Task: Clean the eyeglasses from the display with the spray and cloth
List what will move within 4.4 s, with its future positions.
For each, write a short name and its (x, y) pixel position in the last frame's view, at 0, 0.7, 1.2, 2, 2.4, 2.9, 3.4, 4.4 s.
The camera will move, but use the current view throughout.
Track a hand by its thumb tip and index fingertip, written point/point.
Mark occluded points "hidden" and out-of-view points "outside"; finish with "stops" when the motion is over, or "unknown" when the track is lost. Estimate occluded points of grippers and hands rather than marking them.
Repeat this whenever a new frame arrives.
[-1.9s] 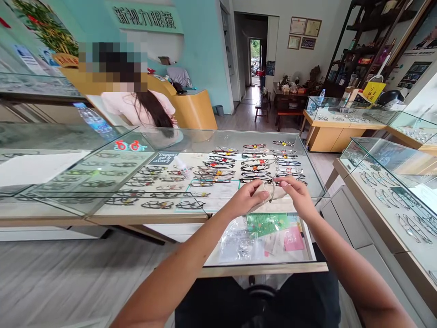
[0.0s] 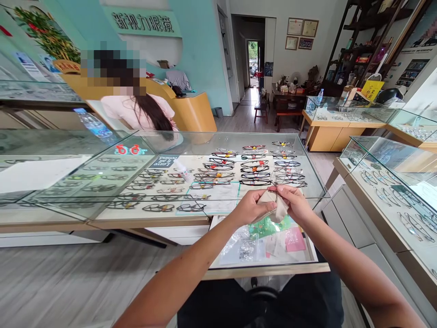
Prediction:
beige cleaning cloth: (274, 204) (276, 202) (272, 208) (276, 204) (271, 209) (264, 206) (259, 196) (260, 196)
thin clear-framed eyeglasses: (276, 190) (275, 190) (274, 192) (274, 190) (274, 192) (275, 192) (271, 194) (270, 198)
left hand: (282, 208)/(275, 202) (278, 197)/(276, 201) (278, 197)/(273, 201) (281, 204)/(279, 200) (276, 196)/(272, 202) (267, 186)/(262, 201) (259, 179)/(261, 191) (271, 195)/(263, 191)
right hand: (277, 186)/(269, 191) (277, 186)/(272, 189) (274, 191)/(269, 191) (279, 186)/(271, 190) (275, 191)/(270, 193) (279, 185)/(275, 192) (270, 195)/(268, 201) (272, 197)/(272, 207)

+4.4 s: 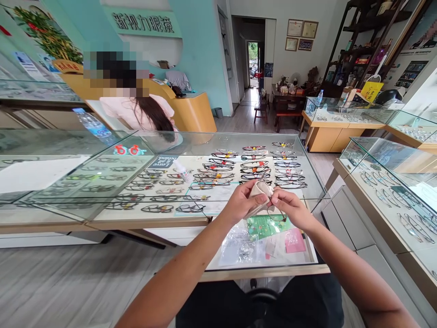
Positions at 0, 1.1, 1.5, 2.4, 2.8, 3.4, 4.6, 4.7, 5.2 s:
beige cleaning cloth: (259, 197) (259, 207) (260, 202) (258, 207) (263, 197) (258, 203) (258, 201) (258, 203) (246, 190)
thin clear-framed eyeglasses: (270, 199) (269, 206) (269, 199) (267, 203) (269, 199) (267, 202) (268, 201) (268, 201) (275, 188)
left hand: (271, 196)/(263, 192) (270, 191)/(257, 200) (262, 185)/(259, 195) (266, 188)/(253, 201) (266, 187)/(265, 189) (265, 187)/(254, 199) (274, 197)/(258, 196) (269, 188)/(255, 198) (246, 170)/(250, 182)
right hand: (272, 198)/(272, 208) (267, 206)/(267, 215) (271, 198)/(273, 207) (265, 206)/(268, 214) (273, 195)/(272, 206) (267, 204)/(267, 214) (268, 200)/(267, 212) (268, 201)/(266, 213) (288, 182)/(285, 193)

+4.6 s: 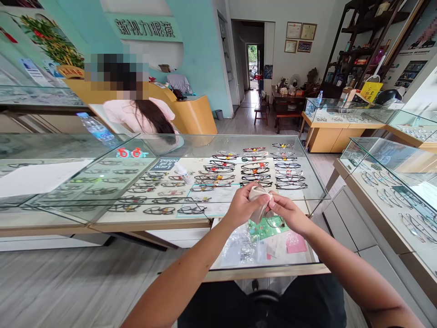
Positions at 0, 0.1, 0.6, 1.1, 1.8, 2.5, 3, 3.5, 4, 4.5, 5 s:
beige cleaning cloth: (259, 202) (259, 204) (247, 191) (251, 164) (214, 124) (207, 161) (208, 169) (209, 171) (200, 178) (202, 174) (200, 173)
thin clear-framed eyeglasses: (268, 202) (268, 202) (275, 189) (273, 157) (276, 98) (266, 138) (275, 140) (280, 136) (278, 139) stops
left hand: (274, 198)/(258, 197) (269, 189)/(256, 199) (246, 172)/(251, 183) (283, 171)/(272, 126) (268, 112)/(217, 39) (260, 149)/(211, 112) (258, 155)/(222, 112) (257, 153)/(222, 122) (256, 159)/(216, 123) (255, 156)/(219, 122) (251, 157)/(220, 124)
right hand: (268, 201)/(268, 212) (269, 202)/(267, 214) (288, 183)/(286, 194) (293, 156)/(292, 175) outside/(392, 40) (293, 157)/(328, 120) (308, 160)/(333, 128) (315, 154)/(334, 124) (315, 156)/(325, 124) (320, 157)/(331, 125) (319, 159)/(329, 129)

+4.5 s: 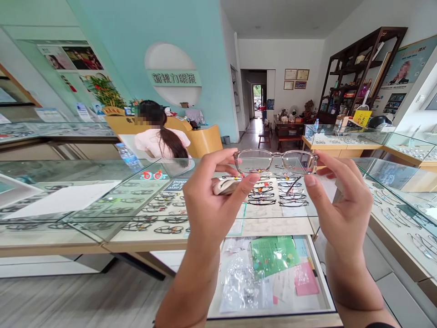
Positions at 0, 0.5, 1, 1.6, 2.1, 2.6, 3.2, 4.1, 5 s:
beige cleaning cloth: (227, 186) (225, 185) (224, 189) (221, 191) (222, 192) (221, 190) (230, 186) (235, 179) (228, 187)
left hand: (261, 174)/(239, 152) (259, 174)/(239, 154) (261, 177)/(237, 154) (261, 180)/(235, 150) (263, 181)/(235, 151) (259, 176)/(235, 150) (263, 175)/(248, 155) (265, 175)/(248, 146) (263, 175)/(231, 147)
right hand: (305, 174)/(309, 153) (305, 175)/(309, 155) (312, 178)/(302, 157) (296, 177)/(302, 156) (294, 177)/(301, 157) (294, 176)/(303, 161) (304, 178)/(321, 156) (298, 180)/(320, 151) (293, 173)/(308, 143)

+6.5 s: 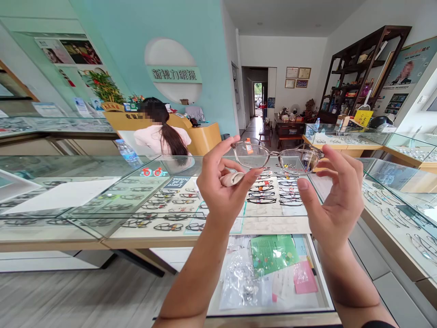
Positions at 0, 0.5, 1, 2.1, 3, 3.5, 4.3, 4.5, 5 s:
beige cleaning cloth: (231, 179) (232, 187) (232, 182) (237, 182) (241, 183) (239, 185) (239, 189) (239, 191) (244, 193)
thin clear-framed eyeglasses: (276, 158) (278, 161) (277, 158) (283, 161) (286, 165) (284, 165) (281, 170) (281, 170) (280, 166)
left hand: (262, 167)/(236, 139) (266, 174)/(233, 146) (264, 169)/(231, 137) (271, 177)/(239, 140) (275, 176)/(248, 143) (277, 180)/(245, 147) (276, 183)/(239, 165) (278, 183)/(238, 166) (265, 174)/(238, 157)
right hand: (300, 179)/(320, 144) (314, 175)/(318, 145) (318, 177)/(325, 145) (323, 167)/(324, 154) (334, 161)/(319, 161) (327, 162)/(319, 160) (325, 163)/(321, 165) (322, 162)/(318, 166) (326, 171)/(320, 167)

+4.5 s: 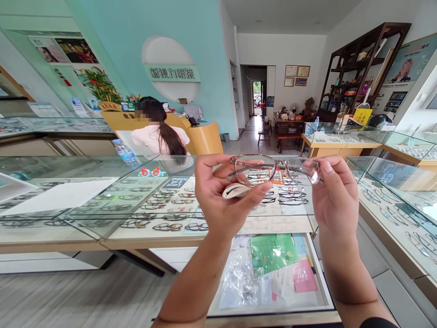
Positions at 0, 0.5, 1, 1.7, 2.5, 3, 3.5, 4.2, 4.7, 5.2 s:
beige cleaning cloth: (236, 191) (241, 193) (244, 211) (245, 209) (241, 187) (241, 186) (241, 185) (239, 184) (243, 203) (252, 194)
thin clear-framed eyeglasses: (279, 169) (278, 165) (285, 189) (265, 186) (281, 159) (281, 168) hidden hidden hidden hidden
dark-framed eyeglasses with yellow tag: hidden hidden hidden hidden (281, 164) hidden hidden (261, 143) (252, 168) (274, 168)
left hand: (276, 183)/(235, 165) (263, 173)/(236, 156) (268, 174)/(266, 168) (268, 165)/(261, 179) (257, 153)/(256, 162) (255, 152)/(254, 164) (257, 154)/(255, 164) (249, 151)/(246, 157) (268, 166)/(262, 174) (281, 172)/(271, 176)
right hand: (321, 161)/(317, 165) (325, 170)/(319, 166) (276, 189)/(274, 168) (272, 183)/(266, 178) (286, 158)/(286, 159) (282, 170)/(284, 165) unknown

